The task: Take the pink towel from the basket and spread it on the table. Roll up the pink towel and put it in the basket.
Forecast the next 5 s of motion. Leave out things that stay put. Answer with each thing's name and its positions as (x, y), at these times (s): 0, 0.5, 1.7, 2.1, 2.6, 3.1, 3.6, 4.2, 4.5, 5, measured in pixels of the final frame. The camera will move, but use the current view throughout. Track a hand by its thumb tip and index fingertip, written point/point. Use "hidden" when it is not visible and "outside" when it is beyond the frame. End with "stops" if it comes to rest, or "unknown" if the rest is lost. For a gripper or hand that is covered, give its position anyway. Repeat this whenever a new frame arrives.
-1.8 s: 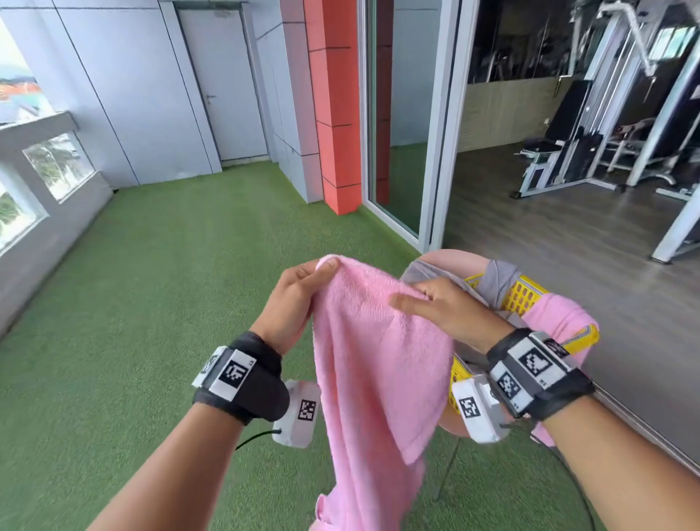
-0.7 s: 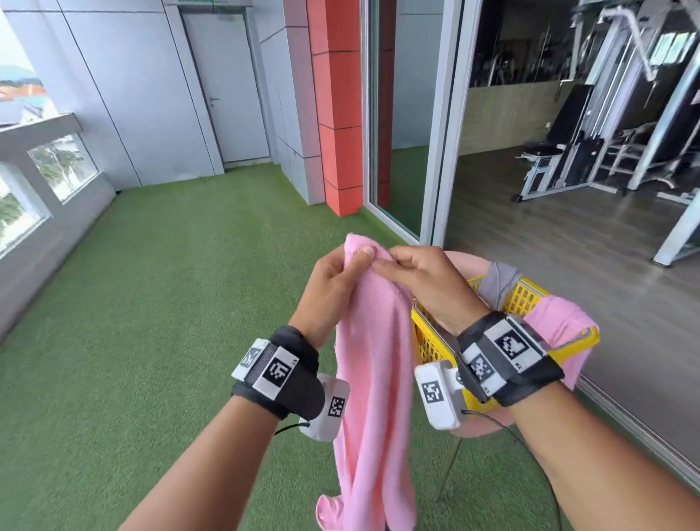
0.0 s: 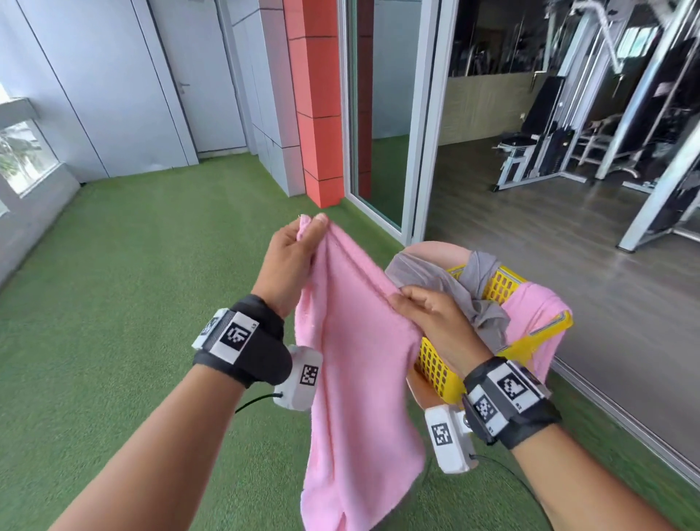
large pink towel: (359, 378) (419, 403) (613, 377) (651, 471) outside outside outside outside outside hidden
left hand: (331, 217)/(329, 240) (440, 259)/(429, 281) outside (625, 430)/(600, 454) outside unknown
right hand: (384, 293)/(390, 313) (481, 299)/(477, 322) outside unknown

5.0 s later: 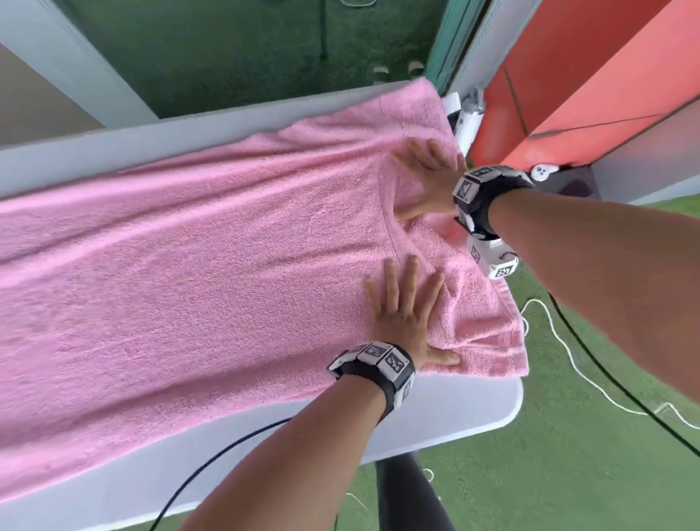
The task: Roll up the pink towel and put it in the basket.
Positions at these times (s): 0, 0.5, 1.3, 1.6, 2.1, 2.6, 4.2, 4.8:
large pink towel: (235, 274) (150, 308) (127, 308) (131, 315) (152, 341) (170, 361) outside outside
left hand: (461, 361)/(435, 272) (201, 446)/(207, 442) (156, 412)/(151, 397) (162, 426)/(167, 412) (290, 478)/(296, 470) outside outside outside
right hand: (393, 222)/(392, 152) (391, 384)/(385, 381) (423, 407)/(420, 414) (429, 425)/(421, 421) (458, 440)/(454, 459) (438, 513)/(422, 496) outside outside

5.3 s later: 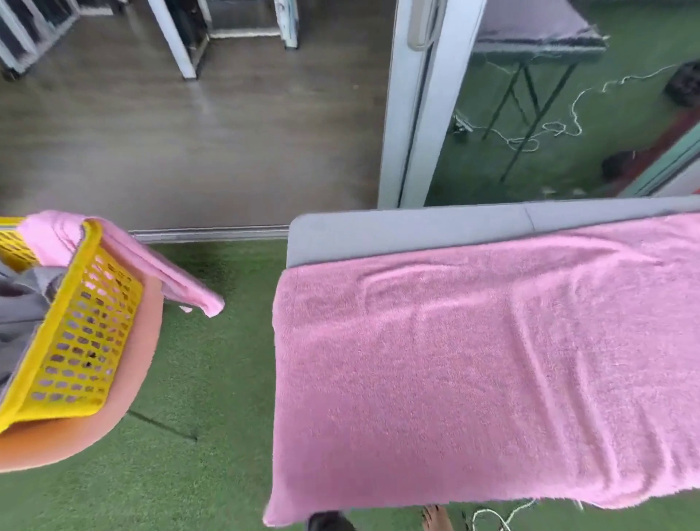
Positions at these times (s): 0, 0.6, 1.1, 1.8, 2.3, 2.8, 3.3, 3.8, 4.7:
large pink towel: (503, 367) (503, 367) (503, 367) (480, 365) (478, 385) (470, 407) (473, 404) (475, 392) (476, 332)

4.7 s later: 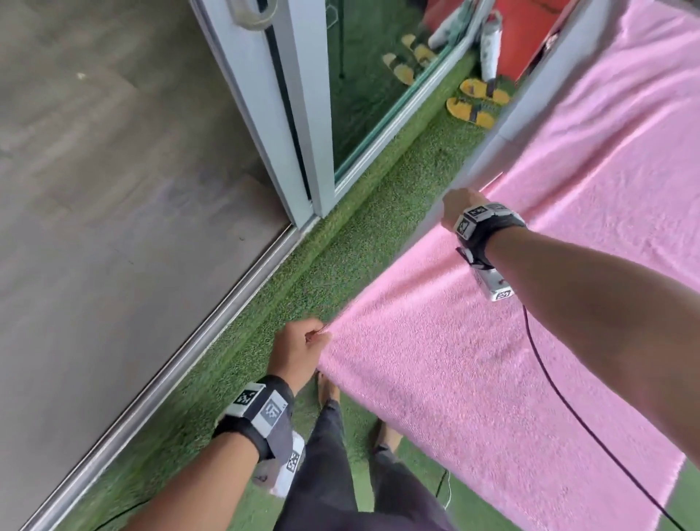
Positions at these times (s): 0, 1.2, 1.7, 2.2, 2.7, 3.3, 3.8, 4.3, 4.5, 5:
large pink towel: (558, 285) (543, 260) stops

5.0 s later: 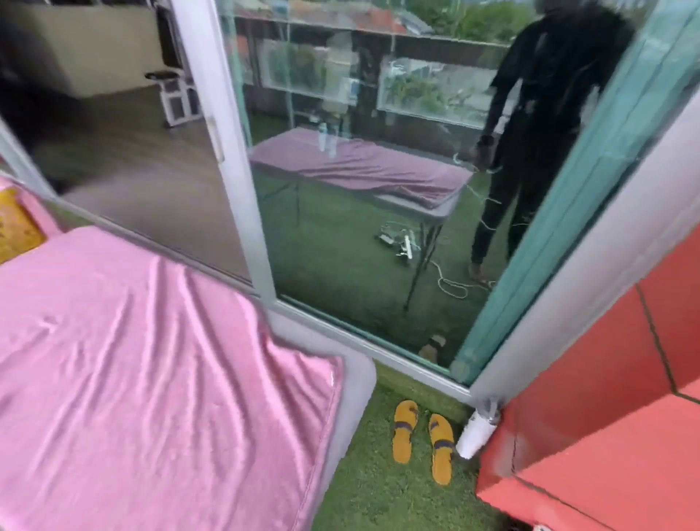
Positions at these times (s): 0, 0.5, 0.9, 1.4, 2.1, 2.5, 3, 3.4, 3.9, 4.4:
large pink towel: (142, 383) (142, 383) (165, 401) (182, 378) (186, 384) (203, 398) (210, 402) (206, 396) (203, 390) (201, 398)

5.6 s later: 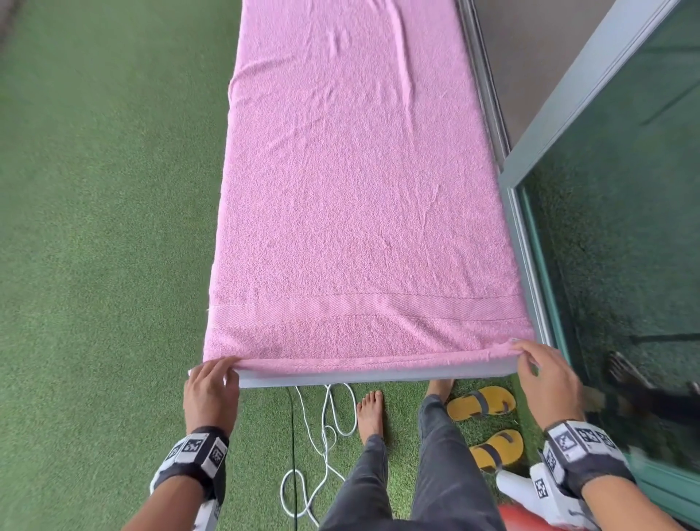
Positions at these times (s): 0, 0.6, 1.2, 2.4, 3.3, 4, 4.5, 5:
large pink towel: (361, 181) (360, 186) (361, 181) (360, 166) (358, 158) (359, 157) (358, 193) (363, 176)
left hand: (232, 374)/(239, 362) (250, 374)/(249, 360) (240, 353)/(241, 347) (251, 356)/(259, 337) (254, 314)/(257, 326) (250, 331)/(261, 320) (258, 378)/(263, 380) (264, 370)/(268, 346)
right hand: (524, 361)/(515, 349) (503, 363)/(500, 351) (509, 335)/(506, 341) (493, 348)/(485, 329) (491, 314)/(482, 313) (486, 328)/(476, 299) (500, 370)/(486, 354) (488, 357)/(481, 342)

